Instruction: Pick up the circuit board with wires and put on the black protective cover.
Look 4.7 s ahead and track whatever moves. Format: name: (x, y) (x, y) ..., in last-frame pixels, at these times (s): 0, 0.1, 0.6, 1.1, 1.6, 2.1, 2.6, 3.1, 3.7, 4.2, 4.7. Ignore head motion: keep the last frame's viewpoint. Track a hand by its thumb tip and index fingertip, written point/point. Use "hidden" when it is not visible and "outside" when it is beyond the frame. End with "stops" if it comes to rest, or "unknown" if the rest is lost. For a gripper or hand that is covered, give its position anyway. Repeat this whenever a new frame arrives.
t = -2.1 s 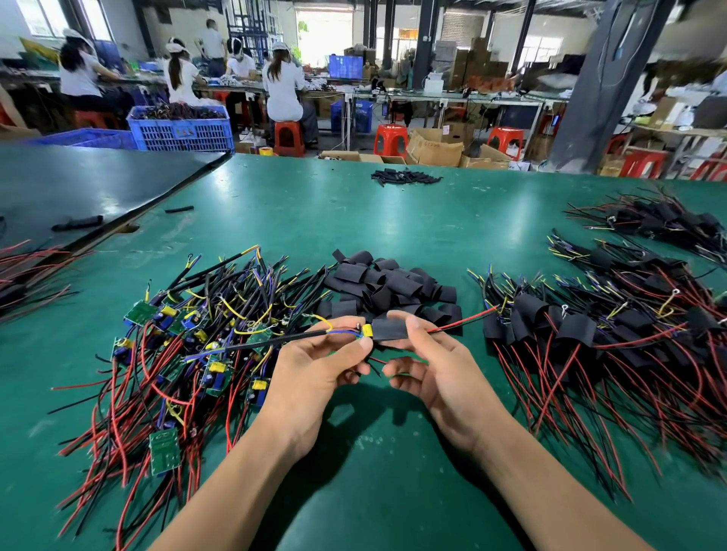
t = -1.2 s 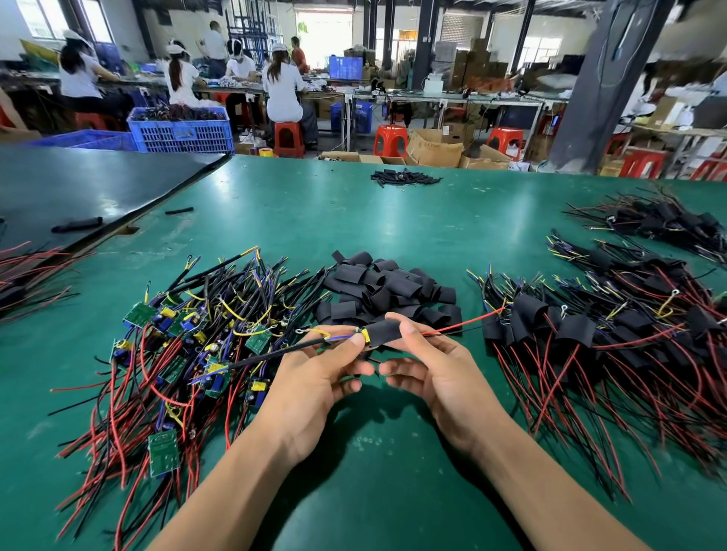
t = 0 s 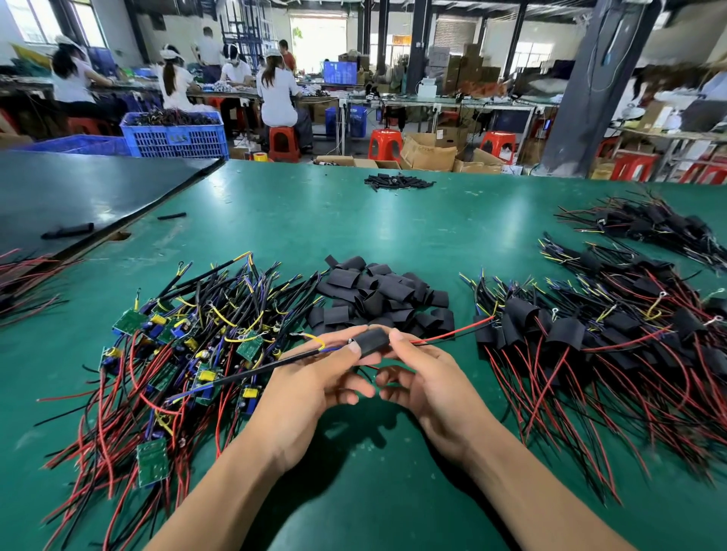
circuit board with wires: (361, 344) (361, 344) (359, 340) (360, 340) (368, 346) (448, 306) hidden hidden hidden hidden hidden
black protective sleeve: (370, 341) (370, 340) (366, 339) (366, 338) (373, 346) (448, 305) hidden hidden hidden hidden hidden
circuit board with wires: hidden hidden hidden hidden hidden hidden hidden hidden hidden (287, 329) (370, 363)
left hand: (362, 348)/(371, 332) (359, 348)/(368, 333) (348, 342)/(351, 340) (346, 341)/(351, 342) (352, 342)/(352, 341) (348, 348)/(353, 352) (321, 351)/(323, 334) (299, 355)/(291, 340) (304, 352)/(288, 344) (312, 336)/(304, 310) (375, 353)/(390, 346)
right hand: (385, 339)/(365, 340) (385, 339)/(367, 334) (382, 344)/(373, 325) (387, 336)/(373, 323) (372, 347)/(367, 357) (454, 301)/(429, 312) (480, 314)/(431, 318) (462, 320)/(459, 305) (445, 323)/(434, 309) (392, 345)/(378, 337) (356, 370)/(345, 364)

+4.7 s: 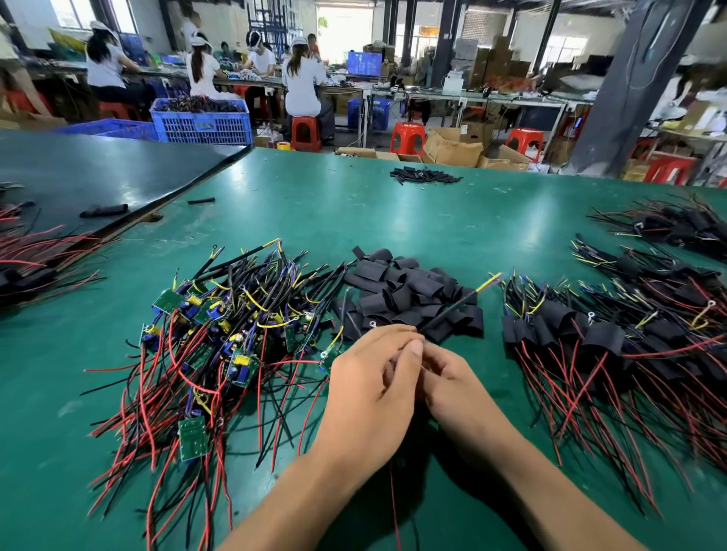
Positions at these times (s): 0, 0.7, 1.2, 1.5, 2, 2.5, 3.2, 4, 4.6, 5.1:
circuit board with wires: (404, 354) (405, 388) (386, 338) (415, 318) (458, 361) (434, 389) (344, 320) (348, 318) (347, 316) (323, 311)
black protective sleeve: hidden hidden hidden hidden hidden hidden hidden hidden (458, 345) (437, 353)
circuit board with wires: (331, 359) (369, 349) (367, 347) (311, 335) (308, 355) (305, 374) hidden hidden hidden hidden
left hand: (412, 345)/(426, 339) (360, 328)/(359, 328) (368, 328)/(368, 317) (319, 312)/(320, 301) (333, 334)/(351, 323) (428, 375)/(433, 370) (352, 316)/(355, 311) (350, 315)/(348, 316) (357, 319)/(344, 314) (332, 313)/(318, 309)
right hand: (390, 361)/(379, 354) (409, 334)/(386, 328) (417, 325)/(398, 316) (460, 307)/(441, 300) (449, 313)/(431, 306) (416, 331)/(405, 333) (418, 361)/(420, 337) (410, 368)/(422, 329) (436, 359)/(446, 322) (420, 358)/(425, 336)

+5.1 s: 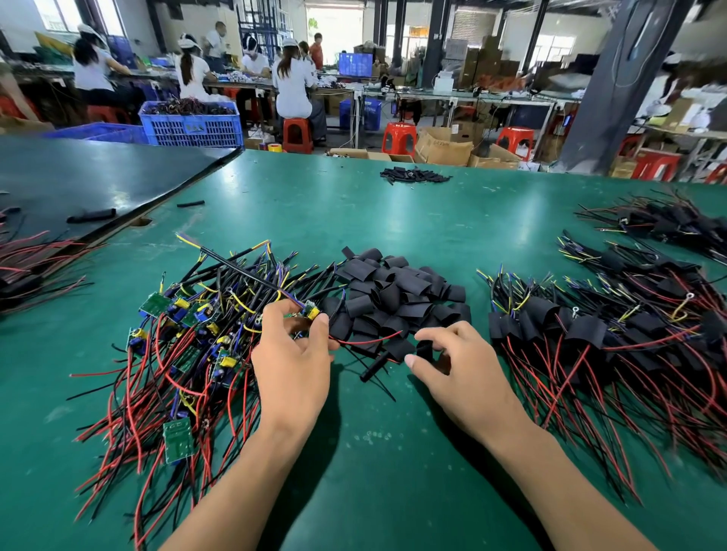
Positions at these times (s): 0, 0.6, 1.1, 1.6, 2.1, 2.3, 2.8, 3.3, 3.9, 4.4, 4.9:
circuit board with wires: (310, 311) (307, 309) (304, 306) (285, 302) (280, 303) (279, 302) (303, 310) (374, 321) (383, 325) (384, 330) (386, 340)
black protective sleeve: (425, 351) (436, 321) (420, 330) (407, 343) (406, 346) (404, 346) (405, 333) (404, 325) (409, 331) (405, 337) (409, 345)
left hand: (319, 313)/(305, 310) (315, 309)/(300, 304) (311, 304)/(296, 299) (291, 301)/(277, 302) (287, 301)/(273, 301) (286, 300)/(271, 301) (313, 307)/(297, 313) (353, 322)/(369, 327) (364, 322)/(374, 326) (365, 325)/(378, 330) (369, 328)/(378, 337)
right hand: (408, 356)/(412, 334) (440, 324)/(444, 310) (424, 332)/(424, 318) (416, 346)/(408, 327) (414, 351)/(407, 332) (409, 356)/(407, 332) (407, 343)/(412, 324) (409, 338)/(413, 309) (417, 328)/(410, 330) (408, 333)/(397, 339) (405, 337)/(398, 344)

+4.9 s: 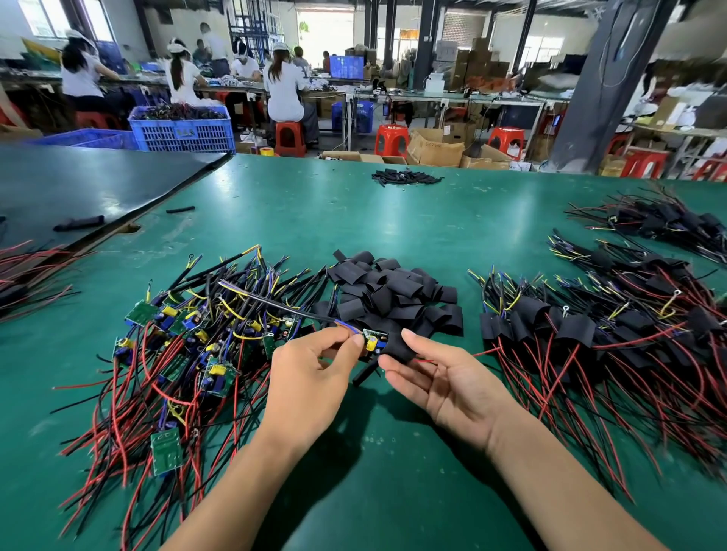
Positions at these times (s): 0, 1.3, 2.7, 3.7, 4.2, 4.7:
circuit board with wires: (376, 343) (375, 329) (367, 327) (374, 336) (376, 338) (374, 333)
black protective sleeve: (399, 348) (403, 324) (385, 329) (391, 334) (395, 336) (391, 330)
left hand: (358, 332)/(368, 340) (366, 329)/(366, 338) (357, 323)/(360, 327) (364, 329)/(362, 342) (369, 335)/(365, 343) (372, 339)/(378, 329)
right hand: (395, 340)/(388, 348) (418, 324)/(401, 313) (395, 333)/(391, 321) (405, 321)/(391, 338) (390, 339)/(384, 332) (408, 320)/(387, 297)

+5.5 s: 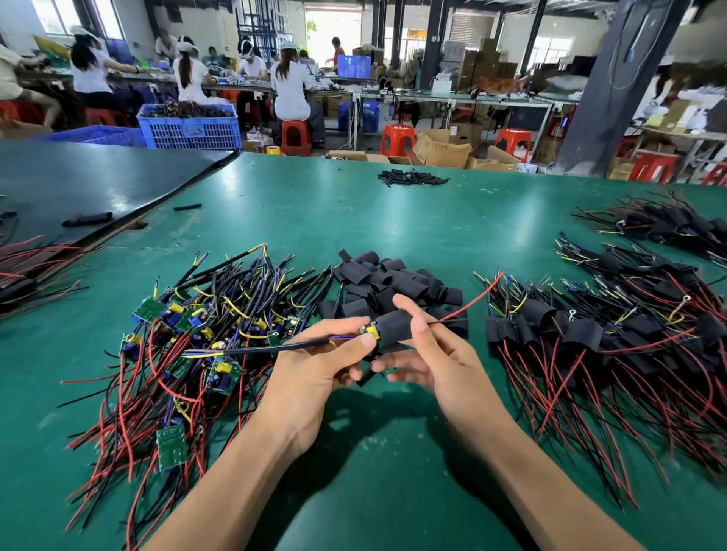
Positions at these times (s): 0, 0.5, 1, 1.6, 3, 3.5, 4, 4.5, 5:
left hand: (379, 342)/(372, 323) (376, 344)/(373, 331) (379, 350)/(379, 338) (379, 349)/(377, 339) (367, 332)/(375, 329) (366, 331)/(372, 338) (372, 335)/(379, 329) (374, 336)/(385, 321) (367, 331)/(374, 322)
right hand: (410, 323)/(389, 300) (409, 328)/(397, 313) (410, 325)/(398, 309) (400, 331)/(393, 320) (400, 333)/(401, 313) (399, 332)/(396, 319) (396, 337)/(386, 323) (412, 319)/(394, 312) (402, 333)/(391, 319)

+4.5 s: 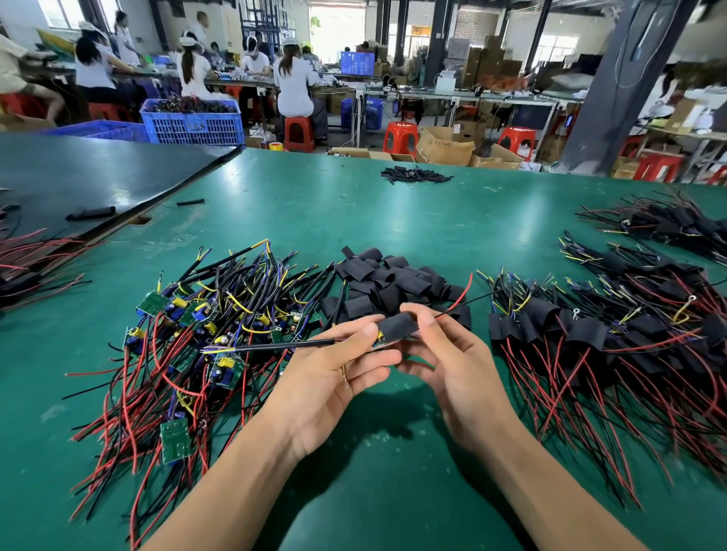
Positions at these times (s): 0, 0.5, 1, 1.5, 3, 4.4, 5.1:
left hand: (378, 332)/(389, 317) (371, 327)/(377, 318) (370, 333)/(377, 322) (371, 338)/(372, 325) (364, 327)/(376, 326) (339, 346)/(347, 333) (313, 352)/(323, 316)
right hand: (417, 316)/(398, 308) (406, 329)/(395, 315) (404, 330)/(395, 312) (402, 333)/(397, 319) (401, 337)/(395, 374) (426, 319)/(408, 354) (409, 333)/(400, 362)

